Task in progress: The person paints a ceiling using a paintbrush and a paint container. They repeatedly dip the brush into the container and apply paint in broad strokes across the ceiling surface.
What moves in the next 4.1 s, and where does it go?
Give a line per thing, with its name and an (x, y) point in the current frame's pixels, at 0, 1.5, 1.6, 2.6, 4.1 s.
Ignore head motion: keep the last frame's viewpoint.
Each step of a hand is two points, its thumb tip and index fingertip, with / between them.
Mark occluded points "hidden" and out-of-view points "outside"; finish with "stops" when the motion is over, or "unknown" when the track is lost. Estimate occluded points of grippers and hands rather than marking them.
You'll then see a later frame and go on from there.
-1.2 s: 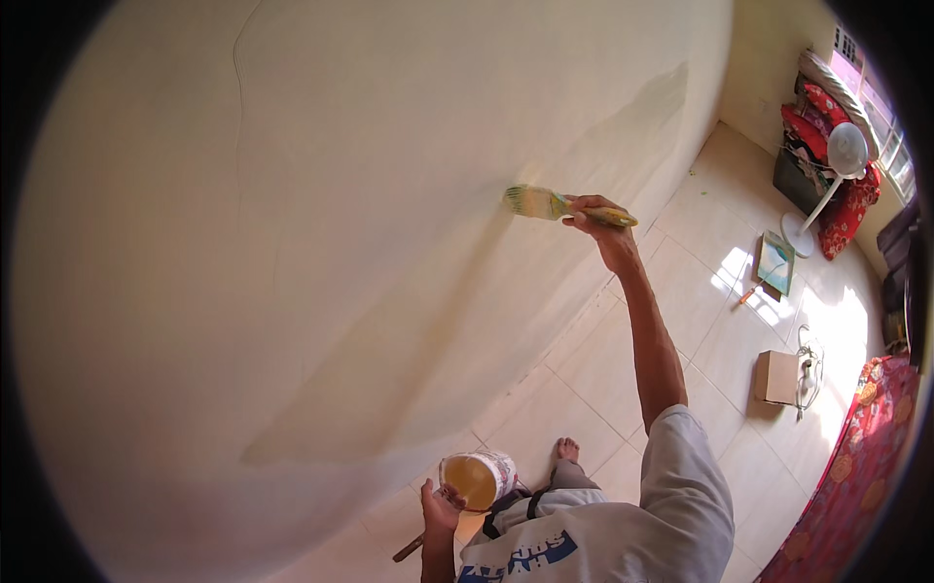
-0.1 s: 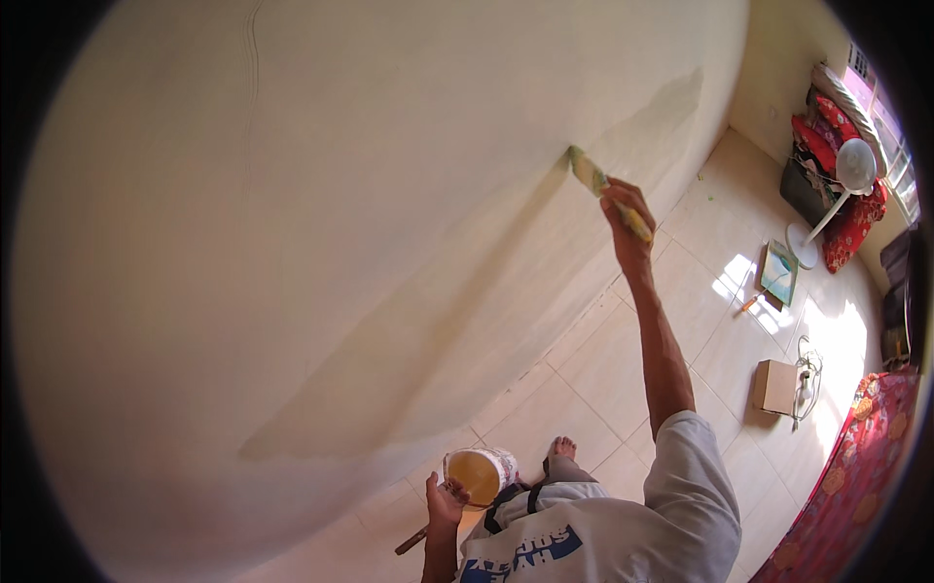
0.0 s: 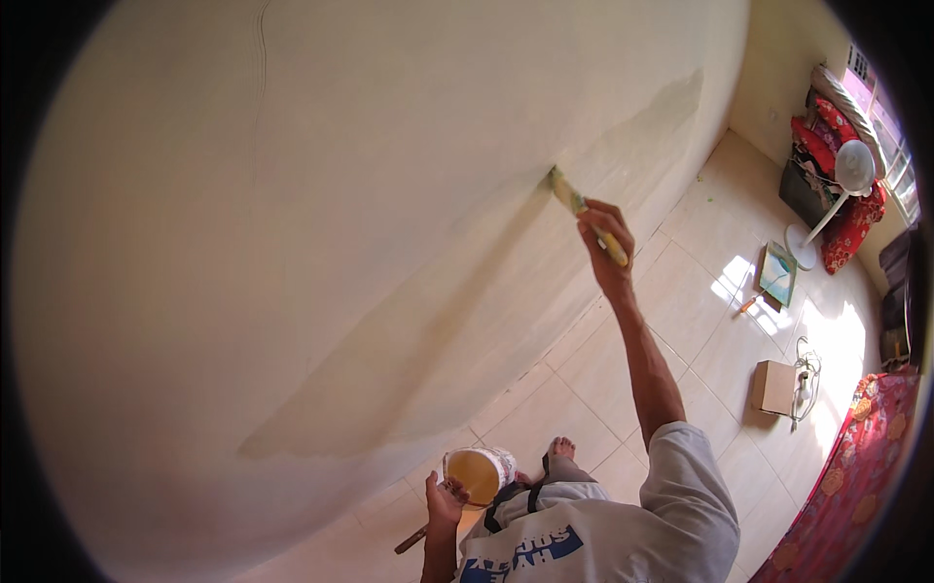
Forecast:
yellow-handled paintbrush: (585, 213) (633, 145) (635, 145) (557, 153) (611, 85)
white paint bucket: (479, 477) (509, 452) (510, 453) (500, 492) (486, 483)
wooden stirring stick: (414, 539) (462, 536) (465, 537) (459, 578) (433, 576)
left hand: (429, 471)/(451, 478) (455, 461)/(478, 463) (456, 459)/(480, 462) (445, 498)/(469, 500) (425, 491)/(452, 494)
right hand: (582, 223)/(582, 214) (627, 161)/(622, 152) (632, 154)/(626, 143) (561, 167)/(555, 162) (610, 94)/(605, 86)

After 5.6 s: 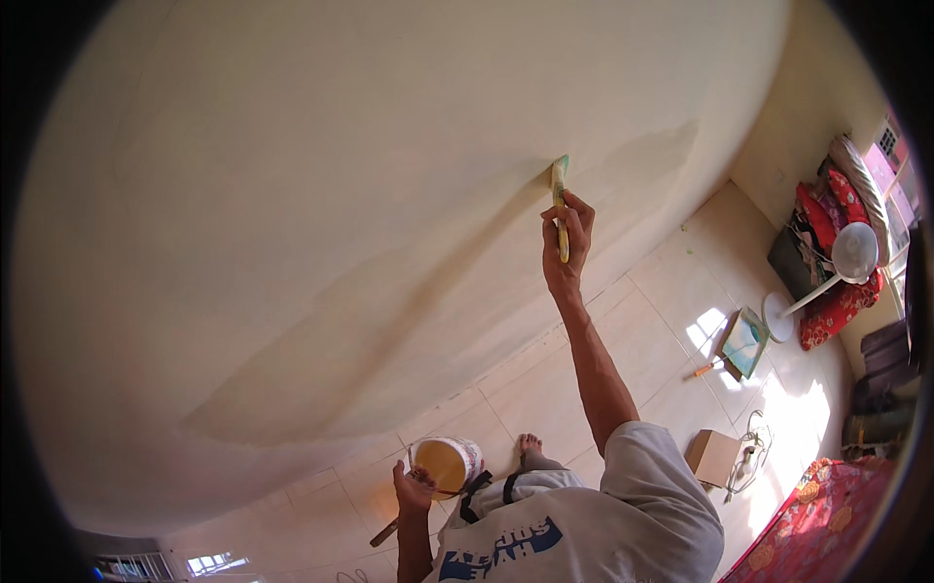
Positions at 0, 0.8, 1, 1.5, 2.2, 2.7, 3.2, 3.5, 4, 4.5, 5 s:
yellow-handled paintbrush: (560, 206) (527, 221) (517, 228) (538, 226) (515, 234) (523, 223) (396, 293) (493, 241) (614, 181) (525, 228) (637, 181)
right hand: (550, 222)/(545, 215) (520, 237)/(513, 234) (507, 246)/(501, 241) (531, 239)/(527, 233) (522, 245)/(517, 239) (520, 233)/(513, 227) (399, 317)/(388, 313) (501, 251)/(496, 249) (623, 187)/(619, 185) (530, 242)/(523, 239) (636, 189)/(634, 183)

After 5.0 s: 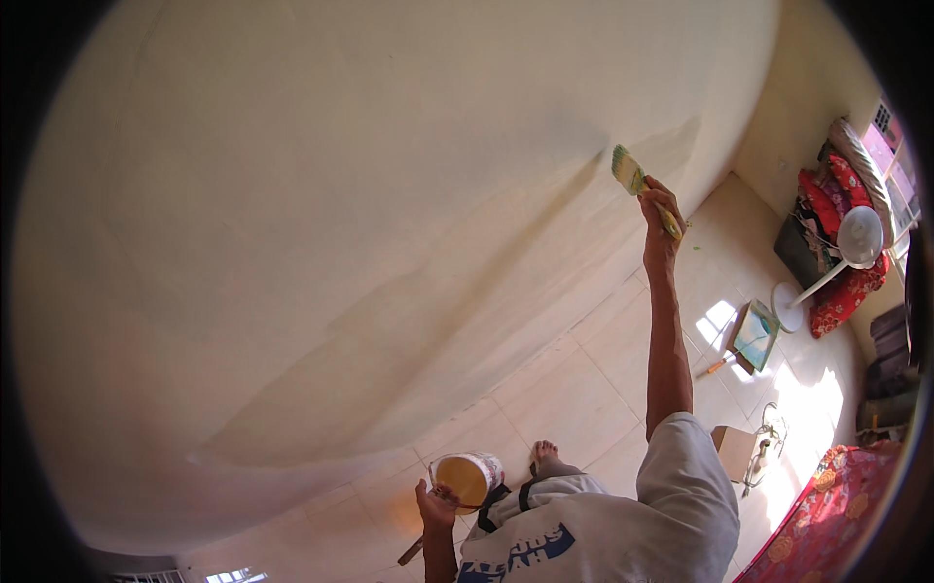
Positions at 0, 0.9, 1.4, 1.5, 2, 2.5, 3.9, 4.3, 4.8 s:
yellow-handled paintbrush: (645, 191) (607, 201) (598, 213) (592, 218) (633, 218) (618, 186) (592, 220) (603, 230) (599, 213)
right hand: (644, 199)/(642, 193) (601, 208)/(596, 204) (589, 223)/(584, 219) (586, 228)/(581, 224) (626, 227)/(626, 221) (611, 193)/(609, 189) (586, 232)/(584, 224) (601, 240)/(599, 234) (598, 222)/(595, 215)

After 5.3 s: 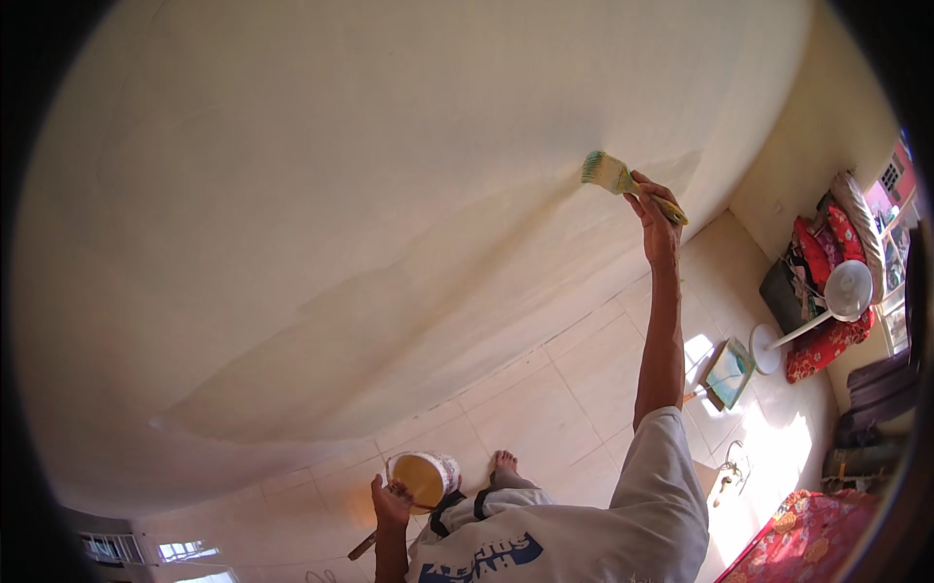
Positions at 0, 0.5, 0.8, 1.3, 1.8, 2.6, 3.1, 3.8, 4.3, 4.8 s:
yellow-handled paintbrush: (633, 187) (622, 190) (589, 216) (663, 174) (598, 197) (594, 201) (663, 186) (631, 200) (543, 241) (612, 222)
right hand: (646, 191)/(642, 183) (613, 199)/(612, 189) (596, 230)/(591, 220) (674, 180)/(673, 169) (593, 208)/(589, 196) (606, 211)/(602, 200) (667, 192)/(667, 183) (640, 208)/(639, 197) (538, 257)/(536, 246) (617, 224)/(617, 214)

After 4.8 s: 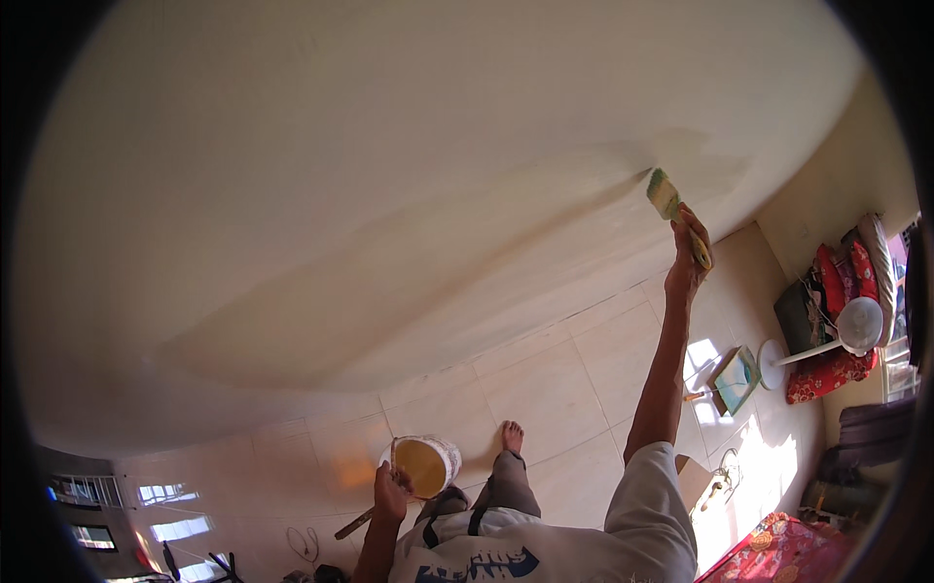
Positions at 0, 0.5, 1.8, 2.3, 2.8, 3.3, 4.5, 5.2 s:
yellow-handled paintbrush: (677, 219) (423, 335) (434, 502) (400, 451) (344, 343) (403, 312) (313, 351) (389, 476)
white paint bucket: (425, 465) (415, 470) (391, 511) (395, 517) (380, 514) (364, 503) (365, 501) (350, 503)
wooden stirring stick: (356, 523) (355, 522) (331, 537) (335, 554) (337, 558) (325, 551) (320, 544) (306, 538)
left hand: (382, 462)/(399, 470) (380, 463)/(396, 471) (347, 484)/(377, 483) (344, 497)/(372, 497) (341, 500)/(363, 504) (331, 496)/(347, 501) (332, 490)/(353, 496) (307, 489)/(346, 488)
right hand: (682, 222)/(683, 211) (419, 360)/(411, 352) (438, 496)/(441, 490) (426, 462)/(411, 443) (360, 362)/(354, 346) (398, 339)/(393, 329) (329, 369)/(323, 362) (395, 473)/(398, 463)

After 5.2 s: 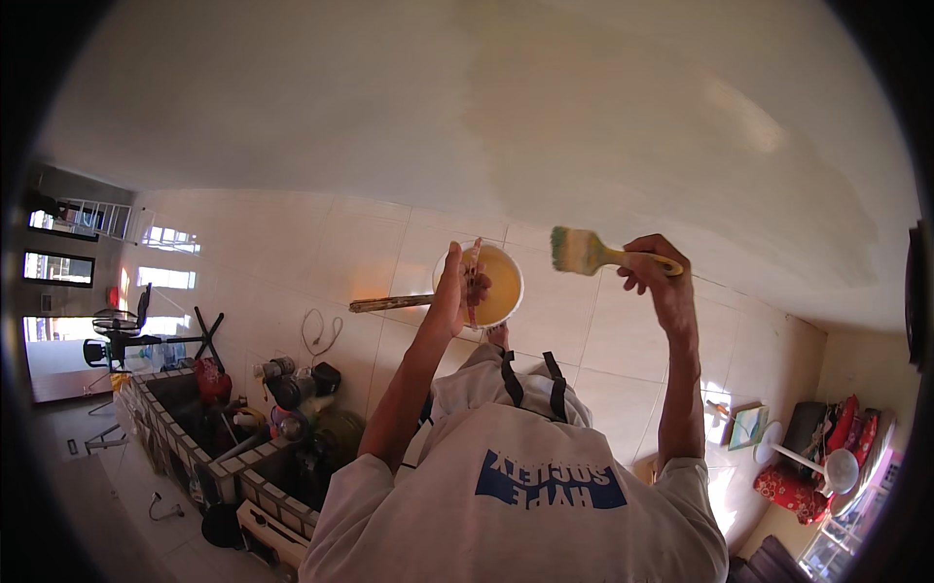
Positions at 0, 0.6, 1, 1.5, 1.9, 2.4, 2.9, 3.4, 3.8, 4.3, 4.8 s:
yellow-handled paintbrush: (613, 257) (523, 247) (527, 254) (535, 253) (564, 261) (571, 246) (591, 71) (585, 30) (553, 31) (559, 30) (574, 27)
white paint bucket: (483, 284) (492, 268) (496, 270) (494, 267) (487, 264) (486, 258) (449, 258) (421, 276) (425, 289) (434, 277) (450, 269)
wooden stirring stick: (394, 303) (406, 289) (414, 290) (416, 296) (401, 292) (397, 295) (387, 300) (377, 316) (370, 326) (381, 300) (392, 310)
left hand: (450, 242)/(484, 267) (468, 208)/(511, 238) (475, 209)/(515, 239) (466, 212)/(506, 240) (449, 206)/(493, 232) (439, 213)/(476, 233) (421, 228)/(431, 244) (396, 248)/(409, 266) (403, 262)/(410, 277) (429, 263)/(427, 274) (441, 258)/(437, 249)
right hand: (635, 252)/(628, 248) (517, 255)/(521, 255) (524, 260)/(530, 262) (542, 245)/(546, 248) (596, 257)/(585, 263) (601, 249)/(584, 244) (586, 82)/(589, 61) (582, 37)/(581, 20) (549, 39)/(545, 22) (543, 41)/(543, 22) (566, 32)/(560, 18)

